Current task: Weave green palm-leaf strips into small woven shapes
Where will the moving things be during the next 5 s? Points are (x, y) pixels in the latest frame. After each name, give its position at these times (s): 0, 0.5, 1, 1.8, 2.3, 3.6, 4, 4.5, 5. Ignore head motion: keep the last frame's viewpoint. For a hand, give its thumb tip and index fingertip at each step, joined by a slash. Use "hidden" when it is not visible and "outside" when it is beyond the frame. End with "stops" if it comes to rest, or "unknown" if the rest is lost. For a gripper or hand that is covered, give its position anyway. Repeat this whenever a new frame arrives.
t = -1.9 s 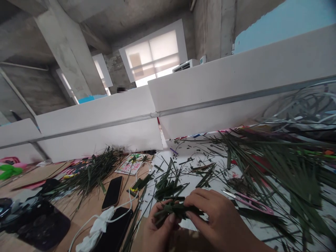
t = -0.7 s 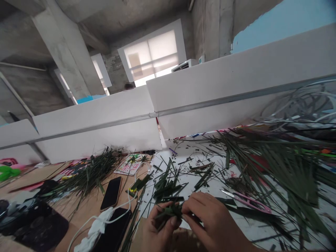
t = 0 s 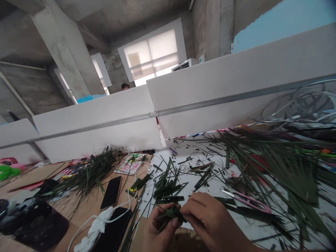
woven green palm-leaf figure: (171, 213) (167, 202) (165, 201) (166, 201) (156, 202) (162, 198) (155, 190) (172, 169) (186, 152)
left hand: (178, 217)/(173, 208) (164, 204)/(159, 196) (159, 203)/(154, 198) (172, 216)/(174, 211) (158, 205)/(161, 204) (172, 208)/(178, 207) (181, 190)/(184, 189) (184, 170)/(184, 176) (179, 177)/(183, 178)
right hand: (187, 211)/(185, 222) (192, 190)/(188, 192) (190, 216)/(185, 209) (185, 212)/(186, 218) unknown

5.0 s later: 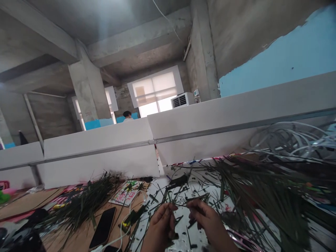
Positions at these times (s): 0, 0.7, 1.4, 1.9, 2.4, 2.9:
woven green palm-leaf figure: (177, 182) (166, 176) (167, 176) (168, 176) (166, 175) (158, 180)
left hand: (170, 207)/(175, 209) (168, 207)/(170, 205) unknown
right hand: (190, 208)/(186, 207) (189, 216)/(185, 216) (189, 220)/(188, 221) stops

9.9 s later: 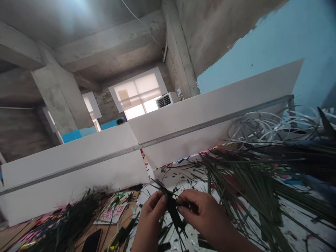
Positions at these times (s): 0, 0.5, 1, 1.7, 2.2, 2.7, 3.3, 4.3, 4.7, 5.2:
woven green palm-leaf figure: (172, 206) (172, 207) (173, 210) (174, 211) (175, 212) (167, 204) (167, 196) stops
left hand: (168, 194)/(171, 194) (166, 194)/(171, 198) (171, 197)/(178, 199) (172, 196)/(180, 200) (173, 196)/(182, 199) (163, 191)/(169, 191) (162, 189)/(158, 194) (175, 199)/(167, 189) stops
right hand: (182, 208)/(180, 211) (181, 208)/(181, 213) (181, 208)/(175, 214) (181, 206)/(181, 218) (183, 207)/(181, 219) (184, 194)/(183, 197) (181, 206)/(178, 209) (187, 196)/(187, 205) (181, 207)/(180, 210) (181, 207)/(176, 198)

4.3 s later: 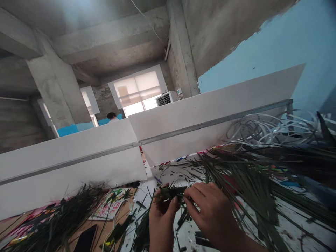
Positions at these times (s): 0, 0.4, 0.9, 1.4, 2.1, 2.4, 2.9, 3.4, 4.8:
right hand: (188, 193)/(187, 202) (182, 204)/(180, 207) (181, 203)/(176, 195) (187, 202)/(180, 199) (187, 200)/(179, 197) (181, 200)/(174, 200) (182, 206)/(174, 202) (182, 201)/(179, 203) (183, 198)/(181, 206)

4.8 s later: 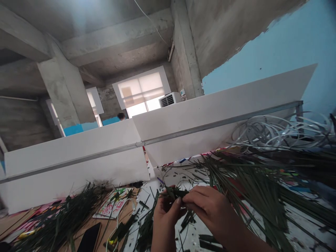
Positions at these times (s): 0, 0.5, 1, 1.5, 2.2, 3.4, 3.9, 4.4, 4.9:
woven green palm-leaf figure: (175, 193) (175, 194) (176, 193) (178, 196) (179, 199) (170, 188) (172, 190) stops
left hand: (179, 196)/(173, 189) (181, 197)/(176, 191) (177, 193)/(173, 189) (175, 194)/(172, 187) (175, 195)/(174, 187) (168, 189)/(162, 184) (172, 191)/(166, 187) (171, 191)/(164, 188) (174, 192)/(167, 187)
right hand: (188, 200)/(185, 207) (189, 198)/(187, 205) (193, 189)/(186, 188) (185, 195)/(184, 196) (183, 201)/(189, 204) (185, 207)/(186, 210) (180, 220)/(184, 225) (180, 215)/(181, 215) (176, 209)/(174, 211)

